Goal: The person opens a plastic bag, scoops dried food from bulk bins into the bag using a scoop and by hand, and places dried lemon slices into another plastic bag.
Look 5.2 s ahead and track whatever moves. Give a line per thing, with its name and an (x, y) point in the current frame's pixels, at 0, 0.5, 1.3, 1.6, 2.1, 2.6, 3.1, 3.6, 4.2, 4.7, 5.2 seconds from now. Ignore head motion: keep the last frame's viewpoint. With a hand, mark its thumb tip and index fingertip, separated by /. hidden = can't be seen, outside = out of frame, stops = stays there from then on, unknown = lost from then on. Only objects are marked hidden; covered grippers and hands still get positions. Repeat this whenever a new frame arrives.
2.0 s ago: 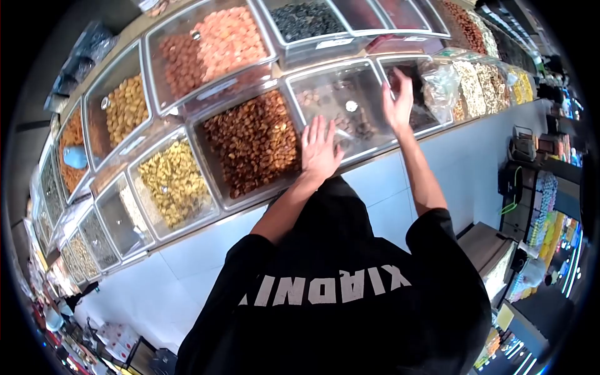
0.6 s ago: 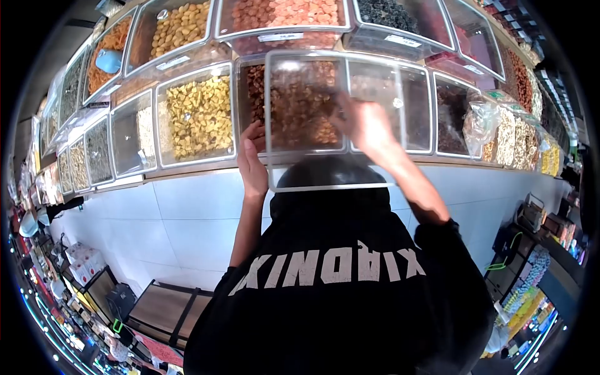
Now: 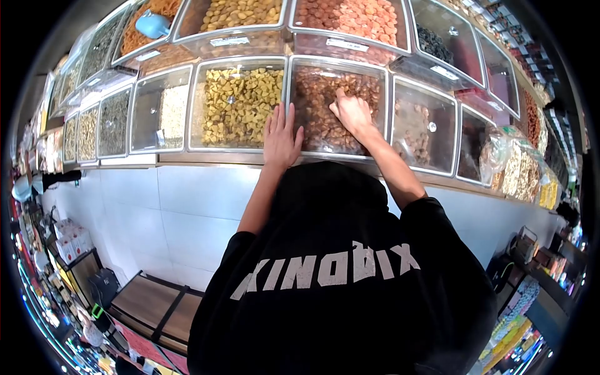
clear plastic bin lid with knob: (337, 105) (340, 108) (349, 114) stops
yellowish plastic bag of round dried fruit: (497, 155) (497, 155) (497, 155) (497, 155) (505, 161) (548, 214) (535, 249) (525, 242) (537, 243) (539, 228) (546, 181)
left hand: (303, 129)/(290, 104) (309, 128)/(301, 104) (452, 209)/(455, 188) (497, 174)/(482, 144) (511, 154)/(506, 145) (563, 188)/(562, 189) (554, 238)/(552, 243) (537, 256)/(538, 255) (546, 247)/(548, 243) (543, 230)/(543, 221) (552, 195)/(555, 188)
right hand: (331, 105)/(341, 99) (338, 108)/(344, 104) (441, 234)/(446, 230) (463, 240)/(466, 236) (474, 230)/(474, 227) (524, 217)/(519, 203) (529, 251)/(531, 241) (522, 244)/(519, 239) (538, 240)/(536, 239) (544, 226)/(542, 225) (554, 183)/(551, 179)

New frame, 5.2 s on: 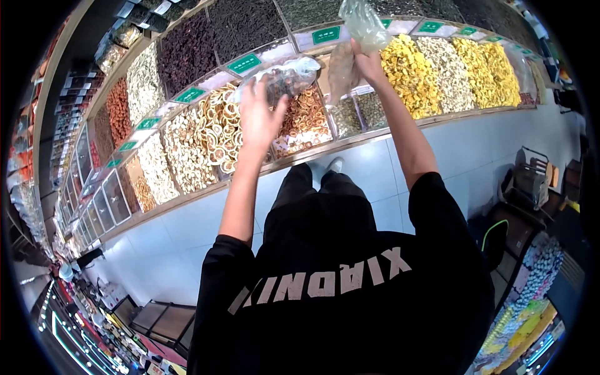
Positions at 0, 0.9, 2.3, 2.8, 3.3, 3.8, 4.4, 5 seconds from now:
clear plastic bin lid with knob: (97, 219) (97, 219) (97, 219) (97, 219) (97, 219) (97, 219) (97, 219) (87, 234)
clear plastic bag for brown dried fruit: (281, 81) (271, 78) (195, 251) (179, 270) (168, 291) (132, 282) (91, 256) (94, 255)
left hand: (284, 97)/(264, 75) (227, 84)/(227, 87) (195, 268)/(192, 267) (169, 283)/(171, 282) (158, 301)/(161, 300) (126, 289)/(128, 289) (85, 262)/(87, 261) (89, 260)/(91, 261)
right hand: (351, 40)/(351, 38) (306, 58)/(309, 52) (182, 276)/(178, 274) (164, 264)/(159, 254) (118, 246)/(111, 242) (113, 239)/(107, 231) (92, 230)/(90, 224) (84, 235)/(82, 233)

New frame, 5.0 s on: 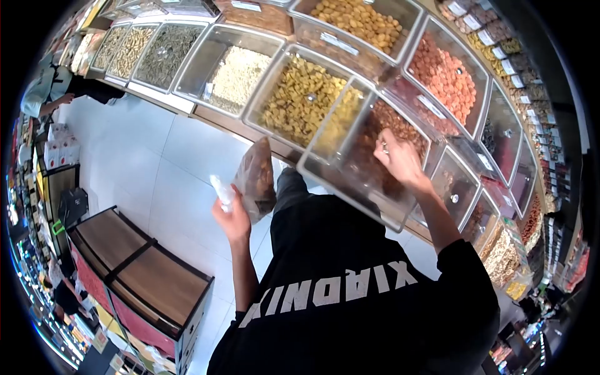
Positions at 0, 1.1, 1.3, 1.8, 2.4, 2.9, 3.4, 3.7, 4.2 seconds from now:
clear plastic bin lid with knob: (367, 153) (266, 77) stops
clear plastic bag for brown dried fruit: (251, 180) (251, 150) (378, 208) (478, 257) (477, 211) (440, 202) (440, 199) (436, 198) (468, 205)
left hand: (234, 187)/(239, 193) (250, 193)/(252, 190) (322, 220)/(334, 217) (478, 213)/(473, 211) (461, 159)/(456, 162) (415, 165)/(401, 145) (381, 195)/(381, 187) (381, 192)/(380, 189) (411, 143)/(408, 135)
right hand: (378, 149)/(385, 143) (305, 128)/(295, 126) (362, 166)/(332, 154) unknown

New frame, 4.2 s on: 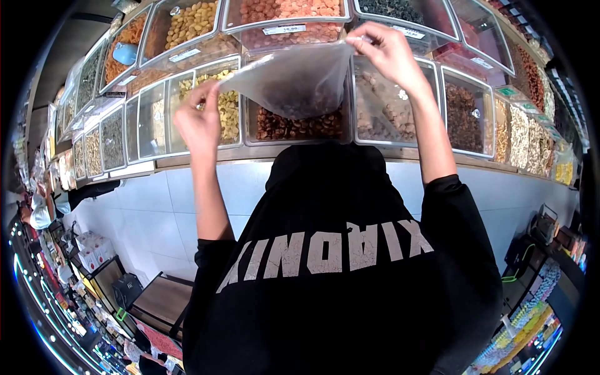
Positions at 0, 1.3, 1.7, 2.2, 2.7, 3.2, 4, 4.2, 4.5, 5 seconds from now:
clear plastic bin lid with knob: (165, 114) (165, 114) (165, 114) (165, 114) (165, 114) (165, 114) (166, 116) (165, 122) (183, 122) (303, 90)
clear plastic bag for brown dried fruit: (295, 80) (467, 113) (445, 111) (444, 111) (451, 111) stops
left hand: (215, 84)/(214, 81) (409, 105)/(410, 102) (397, 140)/(406, 122) (337, 158)/(335, 152) (307, 155)/(305, 145) (241, 151)/(232, 140) (138, 127)/(144, 136) (140, 135)/(146, 149) (146, 138)/(155, 156) (278, 90)/(253, 77)
right hand: (350, 38)/(349, 41) (466, 190)/(466, 187) (436, 157)/(463, 154) (443, 137)/(456, 125) (427, 124)/(438, 111) (318, 133)/(322, 113) (192, 113)/(192, 117) (184, 119)/(190, 118) (194, 122)/(195, 121) (340, 91)/(331, 92)

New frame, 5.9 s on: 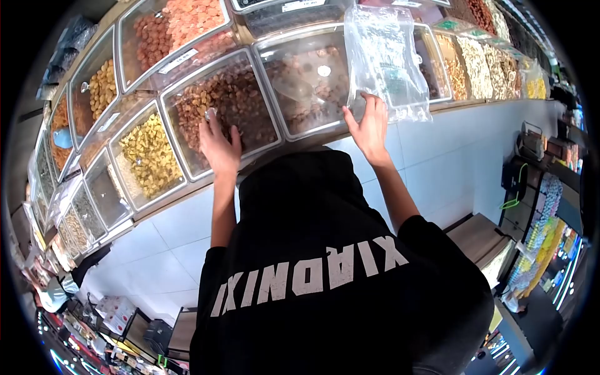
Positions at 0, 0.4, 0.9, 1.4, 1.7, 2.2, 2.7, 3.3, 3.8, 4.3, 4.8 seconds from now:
clear plastic bag for brown dried fruit: (386, 64) (351, 83) (271, 211) (320, 226) (396, 226) (441, 232) (462, 207) (493, 149) (517, 142) (470, 73) (390, 67)
left hand: (233, 126)/(213, 111) (268, 158)/(258, 144) (213, 239)/(234, 212) (289, 229)/(292, 214) (401, 264)/(410, 260) (445, 269)/(449, 254) (466, 201)/(464, 203) (494, 146)/(490, 147) (520, 108)/(519, 112) (521, 107)/(521, 109) (413, 67)/(402, 47)
right hand: (346, 108)/(362, 92) (312, 127)/(314, 125) (354, 243)/(342, 234) (380, 252)/(380, 250) (417, 265)/(403, 257) (455, 255)/(452, 256) (471, 216)/(465, 222) (499, 165)/(501, 162) (541, 168)/(542, 162) (434, 77)/(422, 67) (459, 114)/(455, 120)

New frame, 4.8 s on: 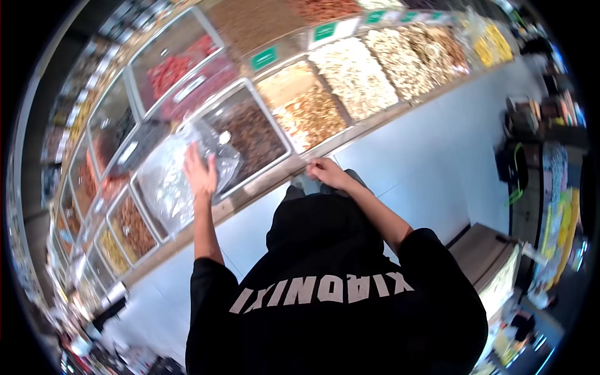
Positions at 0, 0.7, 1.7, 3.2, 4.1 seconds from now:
yellowish plastic bag of round dried fruit: (472, 33) (472, 33) (472, 33) (481, 40) (496, 36)
clear plastic bag for brown dried fruit: (186, 173) (208, 138) stops
left hand: (212, 156)/(193, 144) (491, 144)/(482, 158) (483, 54)/(479, 51) (485, 51)/(482, 50) (490, 37)/(484, 34)
right hand: (307, 166)/(309, 173) (479, 156)/(473, 151) (493, 82)/(490, 84) (497, 57)/(490, 48) (495, 24)/(494, 24)

